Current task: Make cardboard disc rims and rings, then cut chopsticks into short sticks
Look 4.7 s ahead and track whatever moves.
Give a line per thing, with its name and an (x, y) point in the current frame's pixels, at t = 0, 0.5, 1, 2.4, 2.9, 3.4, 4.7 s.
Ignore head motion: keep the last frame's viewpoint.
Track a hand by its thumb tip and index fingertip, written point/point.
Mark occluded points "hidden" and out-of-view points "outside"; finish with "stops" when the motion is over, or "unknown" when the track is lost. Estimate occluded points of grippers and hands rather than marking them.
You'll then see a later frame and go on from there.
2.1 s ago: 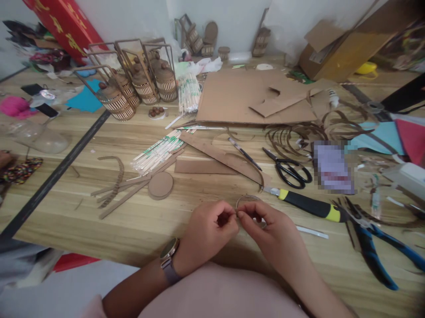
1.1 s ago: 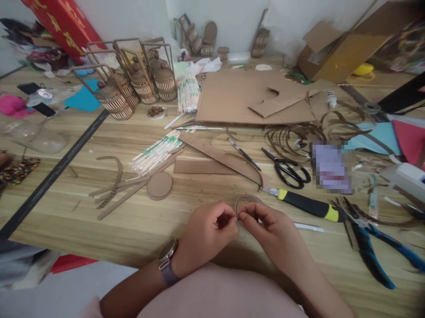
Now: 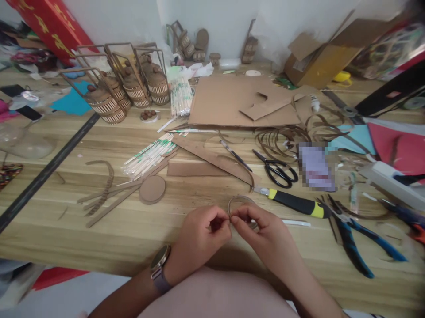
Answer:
long corrugated cardboard strip: (230, 221) (232, 215) (229, 219) (187, 179) (183, 190) (209, 206) (262, 187)
white tape backing strip: hidden (236, 213) (233, 218) (357, 217) (379, 194) (400, 173) hidden
left hand: (223, 222)/(227, 228) (221, 217)/(227, 211) (225, 218)/(229, 218) (138, 164)/(142, 166) (142, 167)/(146, 165) (173, 176)/(170, 176) (237, 227)/(233, 227)
right hand: (235, 217)/(231, 223) (240, 208)/(240, 219) (237, 215)/(238, 224) outside unknown

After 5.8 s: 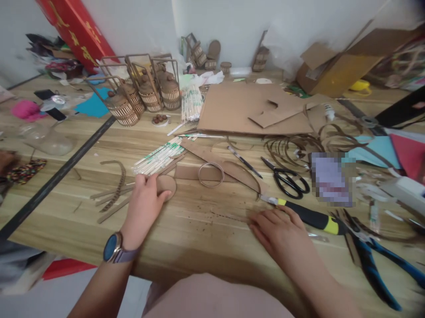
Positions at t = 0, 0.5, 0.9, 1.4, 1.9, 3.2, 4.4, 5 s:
long corrugated cardboard strip: (244, 220) (276, 225) (275, 224) (275, 224) hidden (275, 232) stops
cardboard disc: (165, 185) (221, 211) (228, 213) (227, 215) (234, 231) (226, 211) stops
left hand: (167, 189)/(159, 177) (221, 213)/(228, 213) (223, 214)/(235, 213) (222, 215)/(234, 215) (219, 223)/(232, 235) (218, 209)/(225, 210) stops

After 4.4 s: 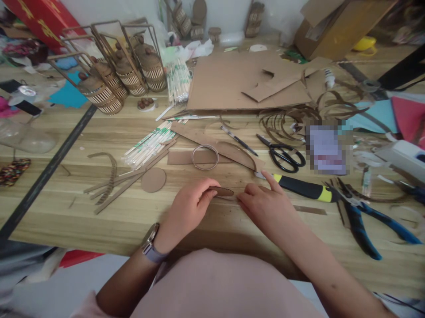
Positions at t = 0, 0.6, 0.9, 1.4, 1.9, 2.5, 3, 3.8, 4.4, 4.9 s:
long corrugated cardboard strip: (271, 205) (271, 205) (271, 205) (271, 206) (261, 206) (261, 206) (261, 206) (249, 206) (279, 183) (295, 180)
cardboard disc: (222, 192) (222, 192) (223, 193) (225, 195) (220, 193) (220, 193) (220, 193) (230, 187) (215, 170) (216, 176)
left hand: (212, 190)/(220, 189) (213, 191)/(221, 191) (214, 192)/(221, 191) (215, 193)/(223, 192) (203, 189)/(205, 179) (202, 194)/(207, 190) (200, 192)/(209, 192) (211, 195)/(206, 178) (219, 175)/(217, 173) (220, 181)/(219, 182)
right hand: (248, 196)/(245, 203) (247, 196)/(246, 205) (246, 197)/(246, 205) (242, 199)/(243, 198) (230, 194)/(231, 200) (231, 194)/(232, 200) (232, 193)/(233, 201) (240, 187)/(243, 199) (237, 203)/(235, 208) (245, 188)/(244, 186)

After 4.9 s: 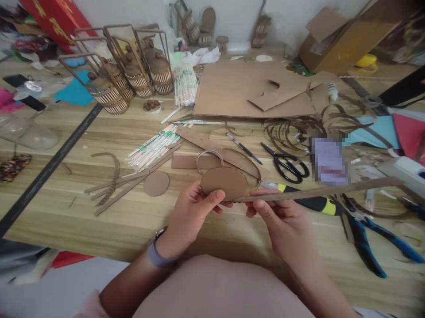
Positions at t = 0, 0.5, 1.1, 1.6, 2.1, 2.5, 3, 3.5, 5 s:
long corrugated cardboard strip: (305, 193) (311, 189) (305, 184) (296, 189) (292, 192) (281, 195) (271, 202) (263, 210) (260, 216)
cardboard disc: (224, 184) (229, 189) (234, 199) (228, 194) (232, 202) (234, 207) (234, 207) (231, 210) (234, 216)
left hand: (228, 189)/(226, 190) (232, 195)/(228, 194) (236, 205)/(236, 198) (241, 202)/(239, 195) (246, 211)/(245, 199) (247, 216)/(248, 203) (247, 215)/(236, 199) (246, 212)/(234, 205) (247, 221)/(232, 219)
right hand: (253, 198)/(250, 195) (254, 200)/(252, 197) (248, 208)/(250, 217) (258, 205)/(253, 202) (261, 210)/(256, 214) (256, 212)/(257, 223) (250, 217)/(253, 229) (254, 216)/(251, 213) (249, 226)/(253, 228)

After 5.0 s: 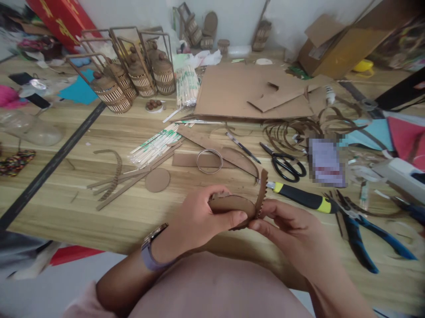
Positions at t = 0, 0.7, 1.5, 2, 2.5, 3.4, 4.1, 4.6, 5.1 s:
long corrugated cardboard strip: (257, 210) (244, 210) (232, 215) (240, 205) (240, 212) (245, 215) (249, 208) (241, 204) (244, 205)
cardboard disc: (232, 209) (237, 219) (234, 223) (238, 218) (236, 223) (241, 217) (230, 208) (225, 206) (227, 205)
left hand: (245, 214)/(230, 212) (251, 225)/(239, 226) (240, 229)/(234, 235) (238, 206)/(241, 211) (237, 198)/(239, 219) (240, 202)/(235, 217) (246, 227)/(233, 212) (239, 218)/(232, 212) (243, 216)/(236, 205)
right hand: (247, 219)/(250, 221) (250, 209)/(243, 205) (249, 220)/(234, 219) (252, 212)/(249, 207) (249, 217)/(244, 213) (255, 217)/(251, 208) (253, 204)/(250, 211) (252, 198)/(240, 197) (254, 204)/(234, 183)

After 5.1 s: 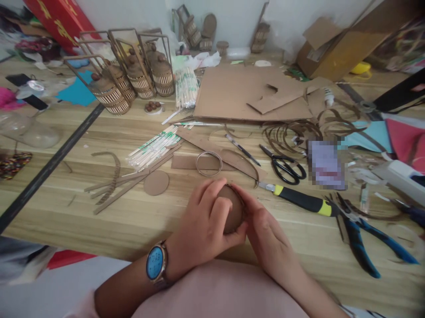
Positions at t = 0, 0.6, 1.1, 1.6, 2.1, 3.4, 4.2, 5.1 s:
thin roll of double-sided tape: (209, 163) (209, 163) (209, 163) (209, 163) (209, 163) (209, 163) (280, 186) (259, 185)
long corrugated cardboard strip: (244, 208) (240, 238) (241, 238) (241, 236) (228, 230) (176, 179) stops
cardboard disc: (227, 208) (241, 212) (241, 213) (239, 211) (227, 210) (176, 170) stops
curved corrugated cardboard strip: (116, 171) (116, 171) (116, 171) (116, 171) (116, 171) (107, 166) hidden (247, 213)
left hand: (243, 220)/(236, 210) (262, 268)/(237, 173) (255, 242)/(243, 179) (250, 229)/(240, 178) (235, 230)/(224, 182) (134, 169)/(130, 167) (230, 213)/(228, 216) (228, 202)/(233, 207)
right hand: (254, 209)/(234, 186) (255, 195)/(241, 185) (274, 191)/(240, 185) (277, 197)/(237, 183) (242, 196)/(226, 186) (218, 179)/(210, 176) (258, 207)/(250, 208) (253, 198)/(247, 193)

